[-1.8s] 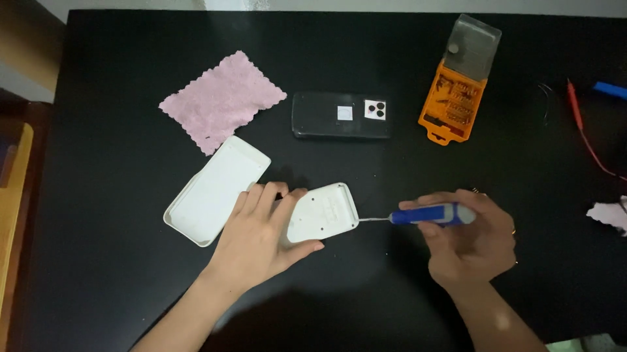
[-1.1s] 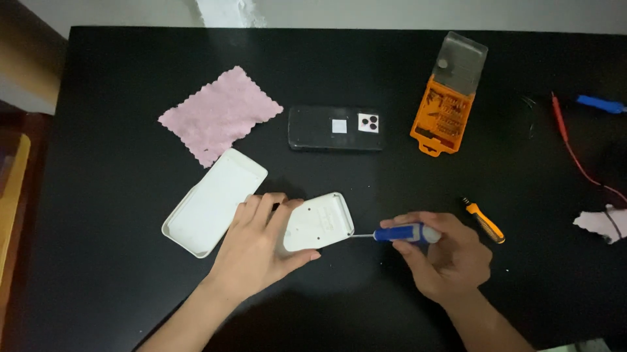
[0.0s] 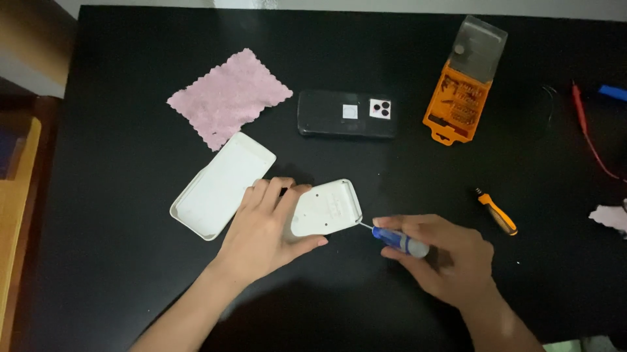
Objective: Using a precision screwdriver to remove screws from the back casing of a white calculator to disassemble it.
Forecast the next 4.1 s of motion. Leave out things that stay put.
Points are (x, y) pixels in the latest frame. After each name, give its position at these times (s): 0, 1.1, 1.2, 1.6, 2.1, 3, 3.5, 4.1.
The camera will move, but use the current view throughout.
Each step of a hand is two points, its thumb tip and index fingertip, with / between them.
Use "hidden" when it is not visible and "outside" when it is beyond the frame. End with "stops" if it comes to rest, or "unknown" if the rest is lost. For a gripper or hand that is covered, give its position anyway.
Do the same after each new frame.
blue precision screwdriver: (394, 239) (406, 226) (406, 226) (410, 228) (403, 233) (400, 236) (401, 238) (402, 231)
right hand: (388, 260)/(402, 216) (444, 241)/(434, 220) (439, 246)/(423, 238) (431, 241)/(445, 223) (414, 247)/(434, 231) (439, 257)/(431, 242) (428, 261)/(429, 240) (431, 256)/(422, 235)

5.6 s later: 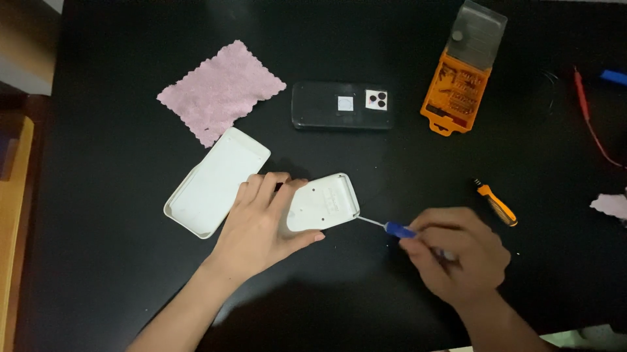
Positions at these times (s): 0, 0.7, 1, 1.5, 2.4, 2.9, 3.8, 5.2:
blue precision screwdriver: (402, 232) (410, 233) (398, 249) (395, 242) (413, 227) (408, 226) (403, 228) (409, 220)
right hand: (405, 239)/(416, 241) (414, 243)/(422, 219) (420, 284)/(398, 249) (381, 276)/(401, 250) (429, 241)/(415, 219) (422, 244)/(407, 219) (419, 245)/(401, 220) (411, 235)/(416, 213)

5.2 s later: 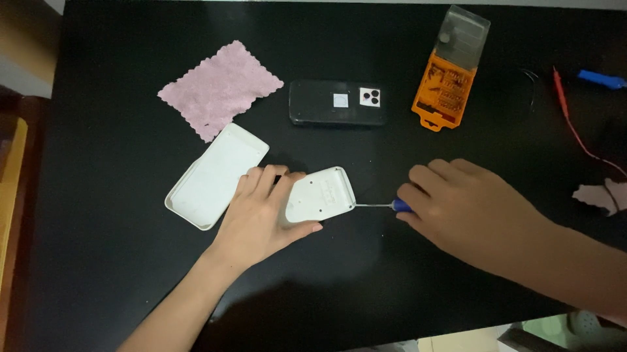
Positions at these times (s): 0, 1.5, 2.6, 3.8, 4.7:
blue precision screwdriver: (402, 205) (404, 204) (398, 206) (383, 198) (261, 125)
left hand: (319, 224)/(300, 177) (319, 225)/(300, 176) (319, 224)/(301, 176) (319, 225)/(301, 176) (191, 153)/(191, 135)
right hand: (404, 219)/(408, 199) (409, 218)/(409, 198) (406, 217)/(407, 204) (388, 209)/(396, 194) (259, 129)/(265, 120)

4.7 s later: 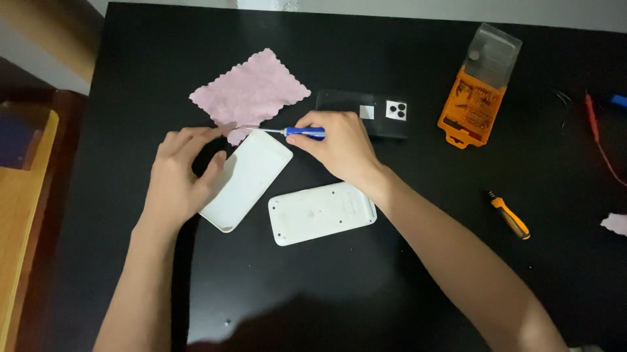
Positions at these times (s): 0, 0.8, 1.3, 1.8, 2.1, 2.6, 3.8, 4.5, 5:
blue precision screwdriver: (292, 131) (293, 134) (346, 145) (400, 165) (418, 179) (429, 232) (368, 239) (376, 237) (385, 235)
white calculator: (321, 213) (321, 213) (321, 213) (321, 213) (326, 212) (331, 214) (329, 212) (334, 204) (334, 204)
left hand: (224, 154)/(225, 137) (229, 153)/(238, 138) (231, 156)/(239, 145) (229, 158)/(235, 152) (337, 246)/(321, 209) (330, 244)/(325, 212) (330, 242)/(333, 201) (378, 252)/(412, 238) (402, 252)/(394, 224)
right hand: (290, 135)/(296, 126) (291, 138)/(294, 129) (338, 155)/(342, 145) (412, 187)/(417, 172) (445, 179)/(425, 186) (416, 242)/(420, 217) (355, 254)/(364, 228) (377, 235)/(366, 249) (369, 232)/(368, 216)

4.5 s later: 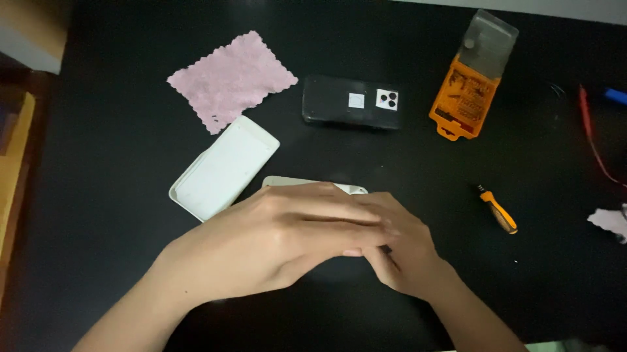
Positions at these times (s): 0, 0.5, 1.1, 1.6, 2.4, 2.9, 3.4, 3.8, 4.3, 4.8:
blue precision screwdriver: (359, 235) (366, 235) (338, 229) (352, 238) (348, 240) (361, 236) (354, 232) (361, 229) (356, 238) (370, 232)
white calculator: (313, 198) (313, 198) (310, 213) stops
left hand: (355, 256)/(393, 242) (382, 256)/(374, 226) (316, 251)/(318, 194) (309, 247)/(314, 191) (310, 243)/(316, 191) stops
right hand: (359, 234)/(347, 248) (351, 230)/(351, 213) (346, 257)/(341, 231) (390, 311)/(357, 236) (337, 270)/(351, 250) (359, 254)/(360, 222) (346, 263)/(354, 227) (384, 244)/(362, 219) (371, 256)/(348, 228) (355, 246)/(409, 245)

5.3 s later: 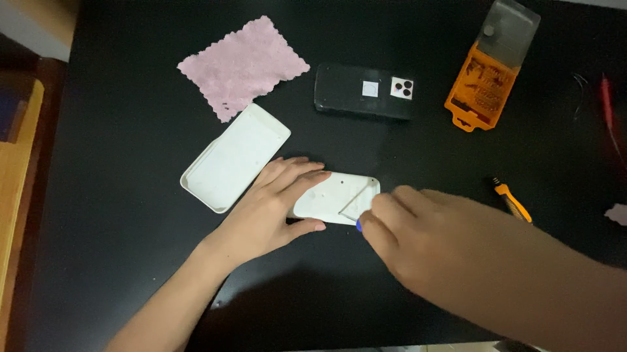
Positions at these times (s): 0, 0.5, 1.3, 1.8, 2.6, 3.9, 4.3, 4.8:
blue precision screwdriver: (362, 226) (383, 213) (372, 213) (376, 215) (358, 239) (345, 252) (393, 204) (413, 221)
right hand: (405, 244)/(386, 233) (437, 220)/(405, 221) (382, 243)/(405, 207) (419, 230)/(396, 212) (345, 226)/(345, 212) (341, 218)/(351, 220) (417, 228)/(404, 188) (426, 232)/(421, 213)

